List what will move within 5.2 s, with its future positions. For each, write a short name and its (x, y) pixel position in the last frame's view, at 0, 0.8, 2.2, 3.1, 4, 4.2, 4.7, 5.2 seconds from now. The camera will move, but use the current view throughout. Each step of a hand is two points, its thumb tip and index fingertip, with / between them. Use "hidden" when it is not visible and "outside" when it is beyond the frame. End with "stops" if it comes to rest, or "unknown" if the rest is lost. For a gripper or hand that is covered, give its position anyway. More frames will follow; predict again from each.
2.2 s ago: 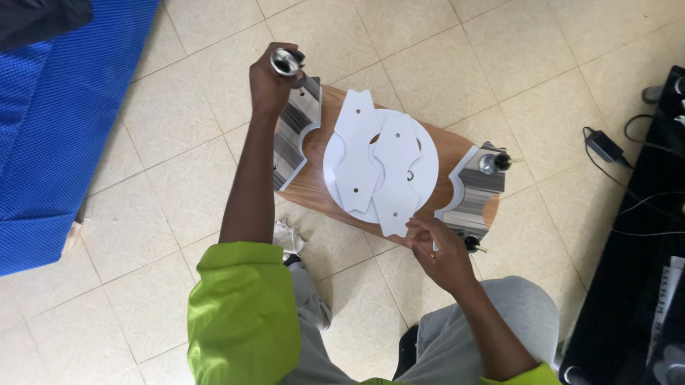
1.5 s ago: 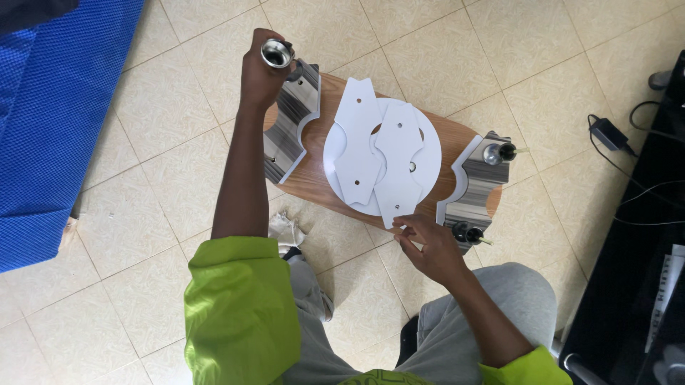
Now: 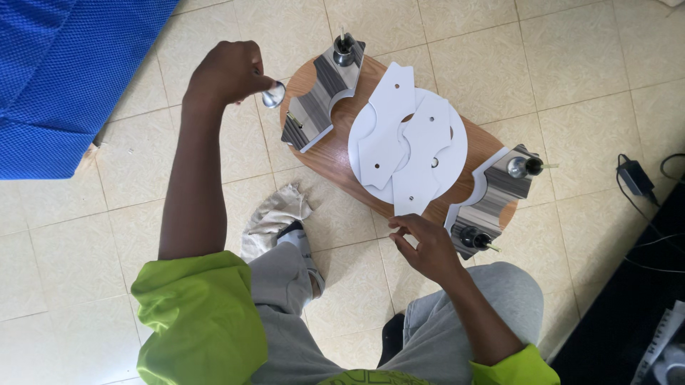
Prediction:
black and chrome table leg: (271, 93) (289, 123) (296, 121) stops
white notched panel with brown underside: (384, 125) (384, 125) (386, 127) (479, 168) (482, 172) (479, 172) (481, 173) (467, 162)
white notched panel: (424, 156) (424, 156) (429, 166) (548, 230) (522, 211) (516, 210) (516, 206) (511, 203)
left hand: (274, 87)/(257, 77) (290, 124)/(285, 113) (394, 146)/(367, 114) (489, 173)/(505, 155) (489, 176)/(499, 162) (487, 176)/(500, 160) (490, 178)/(498, 166) (482, 162)/(490, 149)
right hand: (391, 237)/(393, 221) (391, 239)/(393, 223) (401, 193)/(455, 160) (547, 242)/(585, 230) (526, 223)/(544, 207) (518, 224)/(535, 206) (507, 236)/(536, 207) (501, 232)/(528, 208)

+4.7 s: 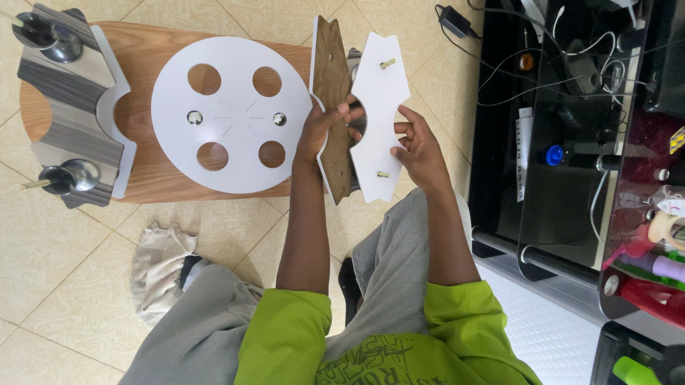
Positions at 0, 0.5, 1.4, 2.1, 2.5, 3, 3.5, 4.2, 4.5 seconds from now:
white notched panel with brown underside: (332, 109) (313, 106) (167, 109) (71, 99) (79, 102) (82, 101) (80, 100) (96, 98) (97, 96)
left hand: (344, 107)/(345, 86) (326, 96)/(326, 74) (168, 122)/(96, 112) (9, 214)/(48, 171) (43, 195)/(62, 177) (44, 192)/(53, 174) (45, 197)/(50, 177) (83, 190)/(45, 192) (99, 188)/(61, 188)
right hand: (389, 151)/(398, 108) (383, 150)/(392, 113) (193, 139)/(201, 139) (72, 87)/(81, 86) (74, 93)/(88, 92) (75, 91)/(92, 98) (70, 92)/(86, 98) (87, 102)/(102, 102) (88, 115)/(100, 106)

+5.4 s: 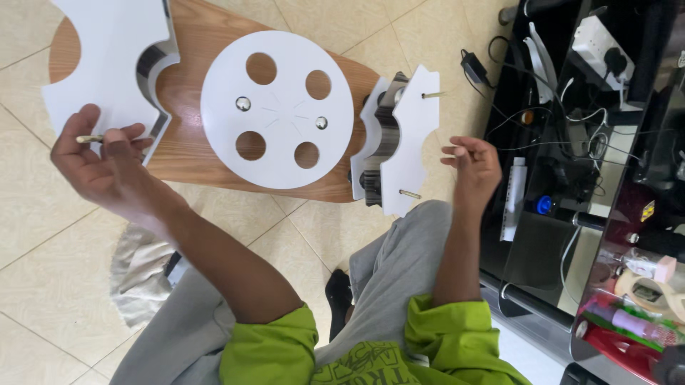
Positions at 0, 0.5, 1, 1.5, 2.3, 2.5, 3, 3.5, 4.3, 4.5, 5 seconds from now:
white notched panel with brown underside: (110, 66) (100, 77) (115, 78) stops
off-white cloth rag: (139, 273) (139, 273) (139, 273) (139, 273) (139, 283) (134, 283) outside outside outside outside outside
left hand: (117, 138)/(88, 123) (112, 139)/(67, 126) (95, 208)/(81, 206) (184, 198)/(163, 203) (147, 237)/(146, 234) (171, 283)/(143, 287) outside outside outside outside outside
right hand: (459, 144)/(462, 140) (440, 123)/(448, 116) (438, 162)/(426, 131) (331, 235)/(323, 208) (317, 279)/(310, 268) (327, 312)/(318, 301) outside outside outside outside outside

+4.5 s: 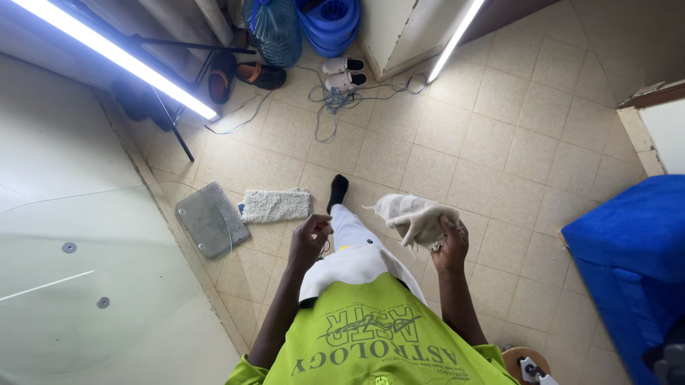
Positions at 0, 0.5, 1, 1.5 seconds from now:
off-white cloth rag: (415, 218) (364, 59) outside outside
left hand: (328, 228)/(329, 218) (239, 154)/(238, 147) outside outside
right hand: (447, 217)/(440, 211) (390, 46)/(382, 48) (404, 9)/(396, 18) outside

